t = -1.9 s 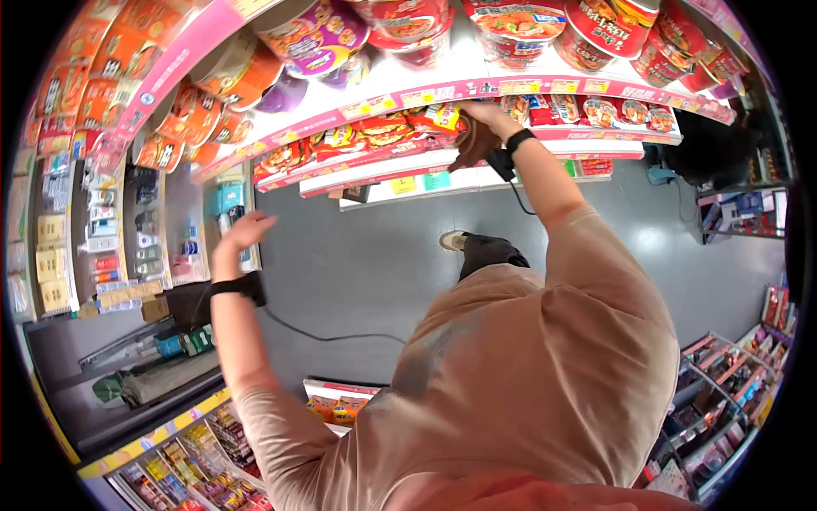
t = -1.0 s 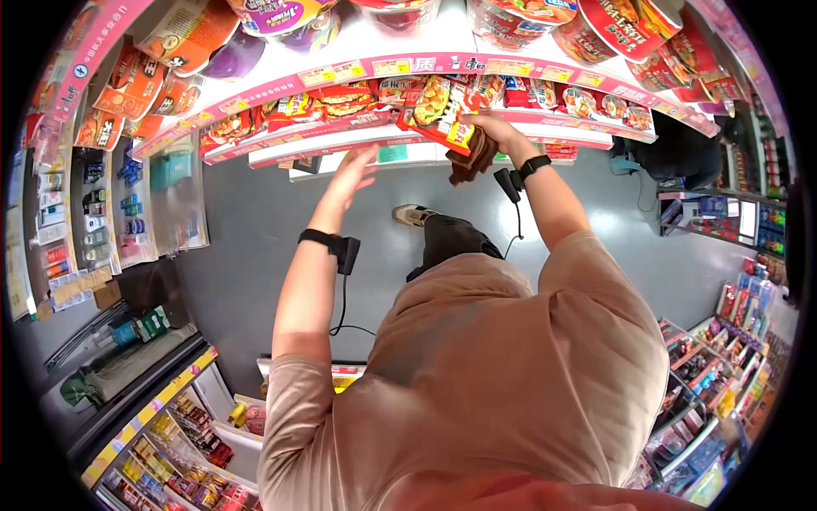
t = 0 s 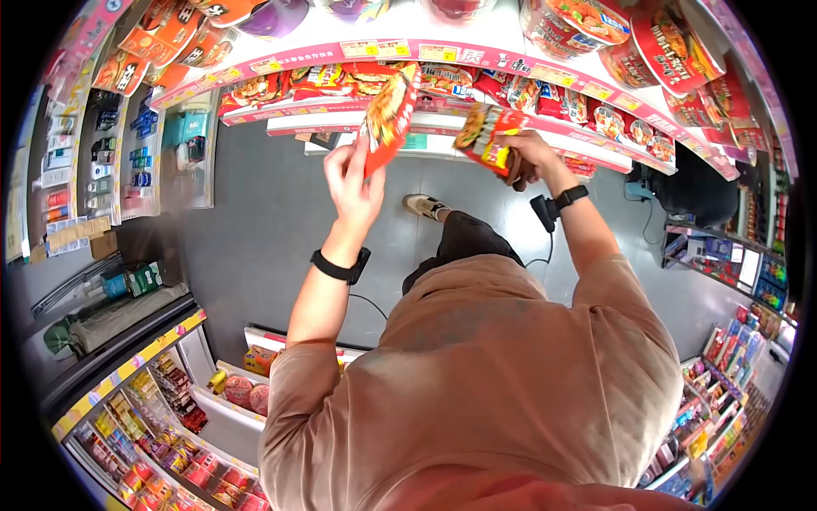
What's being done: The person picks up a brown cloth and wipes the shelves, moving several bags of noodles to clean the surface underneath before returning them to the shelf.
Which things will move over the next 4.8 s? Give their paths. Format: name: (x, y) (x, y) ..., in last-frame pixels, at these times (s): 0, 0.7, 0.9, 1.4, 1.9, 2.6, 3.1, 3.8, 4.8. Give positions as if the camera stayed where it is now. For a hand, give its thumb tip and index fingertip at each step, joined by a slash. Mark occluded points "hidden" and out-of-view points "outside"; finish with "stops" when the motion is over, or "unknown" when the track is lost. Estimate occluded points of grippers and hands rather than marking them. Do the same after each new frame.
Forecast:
brown cloth: (520, 170) (462, 202) (458, 211) (443, 221) (463, 235) (442, 204) (483, 163) (520, 126) (410, 104)
red and yellow noodle bag: (389, 118) (389, 200) (371, 222) (354, 233) (327, 268) (404, 281) (375, 273) (370, 270) (359, 267)
red and yellow noodle bag: (489, 138) (446, 200) (439, 210) (399, 206) (397, 251) (361, 279) (338, 286) (334, 286) (328, 292)
left hand: (380, 162)/(372, 141) (381, 244)/(396, 229) (358, 259)/(363, 248) (331, 264)/(309, 237) (299, 271)/(310, 253) (332, 298)/(341, 266) (314, 307)/(324, 283) (311, 308)/(324, 287) (314, 319)/(323, 296)
right hand: (501, 137)/(502, 144) (435, 181)/(414, 174) (428, 194)/(405, 178) (408, 220)/(394, 210) (428, 268)/(418, 251) (394, 187)/(414, 185) (527, 102)/(530, 78) (497, 97)/(507, 79) (369, 59)/(384, 57)

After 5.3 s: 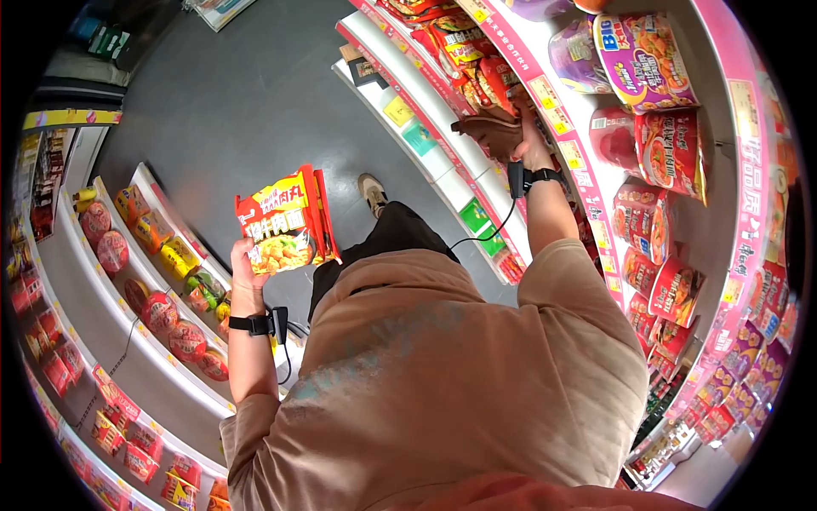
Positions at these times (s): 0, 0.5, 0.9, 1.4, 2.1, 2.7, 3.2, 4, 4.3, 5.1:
brown cloth: (492, 133) (515, 162) (500, 193) (500, 241) (344, 251) (293, 231) (220, 275) (162, 370) (156, 371) (162, 368)
red and yellow noodle bag: (281, 222) (294, 209) (294, 208) (294, 213) hidden hidden hidden hidden hidden hidden
red and yellow noodle bag: (498, 87) (519, 116) (522, 147) (522, 192) (281, 198) (230, 231) (174, 272) (139, 373) (145, 381) (170, 385)
red and yellow noodle bag: hidden hidden (493, 151) (495, 212) hidden hidden (214, 290) (192, 396) (195, 414) (203, 424)
left hand: (248, 238)/(269, 217) (259, 225)/(280, 208) (262, 223)/(285, 209) (263, 231)/(286, 214) (245, 206)/(267, 190) (219, 257)/(224, 233) (195, 306)/(195, 286) (204, 415)/(195, 401) (205, 430)/(196, 418) (215, 441)/(206, 430)
right hand: (516, 100)/(497, 107) (548, 144)/(528, 138) (532, 173)/(515, 170) (536, 221)/(521, 211) (331, 217)/(319, 210) (248, 240)/(256, 206) (181, 263)/(188, 259) (137, 370)/(141, 369) (144, 381)/(147, 376) (163, 386)/(158, 376)

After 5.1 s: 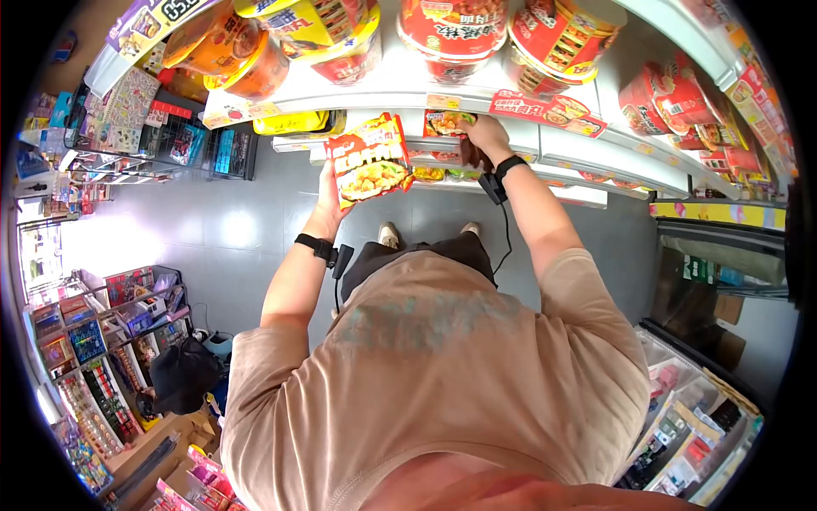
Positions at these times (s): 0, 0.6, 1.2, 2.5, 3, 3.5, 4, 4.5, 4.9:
brown cloth: (474, 152) (439, 184) (522, 156) (509, 158) (550, 164) (563, 159) (570, 159) (573, 160) (574, 166)
red and yellow noodle bag: hidden hidden (376, 150) hidden (382, 121) (377, 119) stops
red and yellow noodle bag: hidden (359, 127) (382, 130) (377, 119) (434, 119) stops
red and yellow noodle bag: (449, 124) (496, 127) stops
red and yellow noodle bag: (369, 161) (399, 144) (494, 130) (485, 120) (537, 132) (549, 126) (549, 127) (558, 133) (548, 130)
left hand: (334, 153)/(359, 146) (364, 127)/(383, 126) (357, 118)/(363, 116) (357, 108)/(362, 103) (369, 110)/(363, 101) (391, 130)/(388, 111) (403, 142)/(394, 131) (401, 161)/(392, 136) (406, 155)/(395, 135)
right hand: (460, 123)/(474, 119) (415, 143)/(428, 145) (512, 118)/(519, 117) (507, 118)/(504, 113) (557, 128)/(556, 129) (576, 126)/(573, 127) (569, 127)/(565, 126) (587, 129)/(582, 131) (567, 133)/(566, 133)

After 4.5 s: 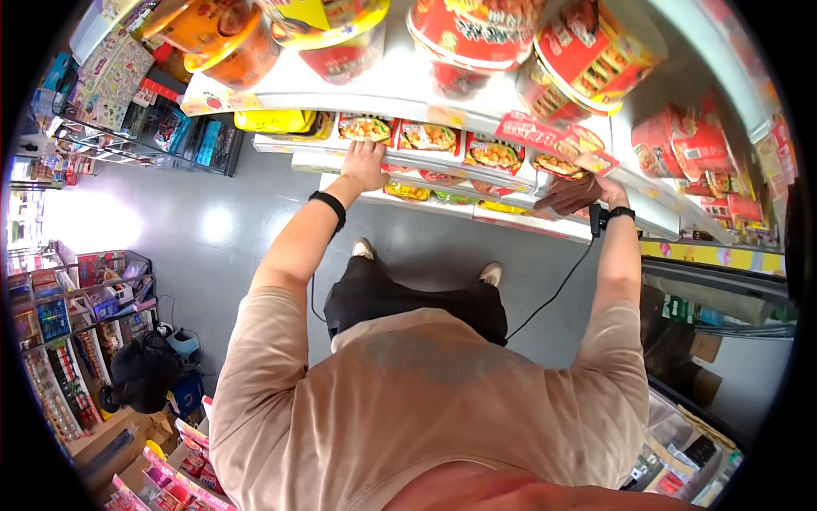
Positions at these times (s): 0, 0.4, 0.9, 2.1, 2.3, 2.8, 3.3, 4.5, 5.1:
brown cloth: (569, 194) (571, 201) (571, 202) (575, 214) (575, 216) (564, 232) hidden (258, 451) (362, 507)
red and yellow noodle bag: (557, 165) (547, 161) (548, 158) (549, 169) (540, 166) (540, 166) hidden hidden hidden
left hand: (388, 177)/(381, 148) (393, 171)/(385, 148) (392, 169)/(388, 149) (389, 172)/(384, 152) (378, 191)/(372, 168) (322, 373)/(310, 368) (320, 510)/outside outside (469, 507)/(469, 502)
right hand: (588, 164)/(583, 165) (568, 166)/(566, 166) (566, 164)/(565, 176) (565, 185)/(578, 162) (567, 189)/(580, 166) (548, 197)/(554, 175) (404, 267)/(419, 244) (252, 459)/(245, 452) outside

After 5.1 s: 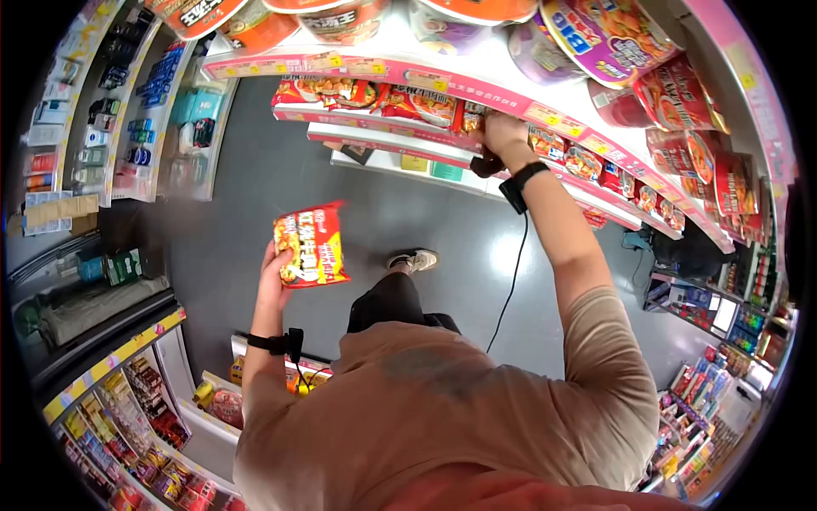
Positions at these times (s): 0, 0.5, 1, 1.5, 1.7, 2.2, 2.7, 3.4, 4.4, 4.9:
brown cloth: (486, 162) (499, 157) (477, 204) (367, 254) (356, 278) (399, 135) (379, 126) (430, 166) (341, 471) (220, 439)
red and yellow noodle bag: (310, 245) (343, 200) (416, 167) (335, 199) (319, 221) (251, 256) (245, 253) (284, 200) (467, 479) (274, 485)
red and yellow noodle bag: (474, 120) (473, 117) (455, 171) (382, 188) (363, 203) (289, 256) (279, 257) (307, 217) (458, 443) (274, 462)
red and yellow noodle bag: (351, 93) (351, 93) (351, 93) (351, 93) (351, 93) (340, 86) (338, 95) (403, 128) (359, 476) (223, 440)
red and yellow noodle bag: hidden hidden hidden hidden hidden hidden hidden hidden (337, 486) (203, 445)
left hand: (289, 251)/(292, 234) (316, 200)/(333, 193) (396, 186)/(420, 181) (339, 221)/(345, 202) (326, 237)/(336, 224) (239, 269)/(249, 254) (231, 266)/(239, 251) (263, 210)/(279, 194) (484, 474)/(480, 465) (282, 487)/(280, 482)
right hand: (475, 136)/(492, 126) (487, 122)/(489, 120) (422, 207)/(423, 201) (349, 228)/(356, 221) (333, 255)/(340, 244) (362, 89)/(387, 106) (351, 89)/(367, 92) (429, 137)/(436, 146) (345, 480)/(349, 476) (212, 445)/(215, 445)

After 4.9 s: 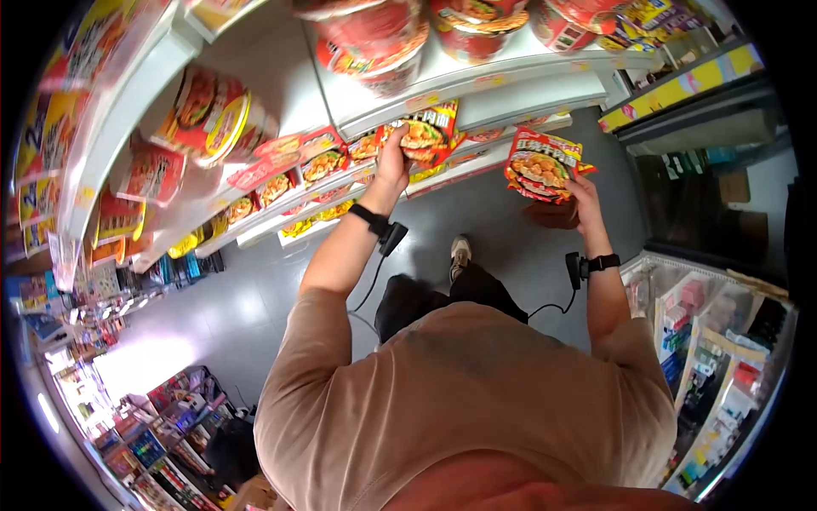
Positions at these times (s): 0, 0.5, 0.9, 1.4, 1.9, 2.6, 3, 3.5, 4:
brown cloth: (551, 213) (570, 277) (595, 243) (654, 205) (658, 204) (632, 189) (614, 178) (615, 173) (627, 155)
red and yellow noodle bag: (423, 134) (436, 116) (439, 115) (488, 95) (499, 99) stops
red and yellow noodle bag: (442, 153) (434, 139) (429, 129) (423, 119) (440, 117) stops
red and yellow noodle bag: (543, 166) (584, 219) (594, 191) (643, 168) (648, 166) (609, 149) (580, 145) (574, 153) (555, 115)
red and yellow noodle bag: (582, 169) (625, 235) (634, 197) (672, 163) (676, 160) (640, 133) (601, 118) (590, 130) (606, 118)
left hand: (405, 128)/(414, 129) (418, 101)/(428, 109) (423, 102)/(415, 107) (479, 100)/(463, 104) (444, 131)/(446, 101) (515, 129)/(493, 106) (550, 134)/(555, 119) (539, 154)/(548, 131) (529, 105)/(519, 96)
right hand: (567, 183)/(558, 173) (604, 244)/(599, 235) (614, 210)/(608, 208) (661, 180)/(655, 174) (667, 176)/(661, 172) (632, 163)/(629, 162) (606, 148)/(606, 153) (600, 135)/(588, 139) (626, 120)/(616, 118)

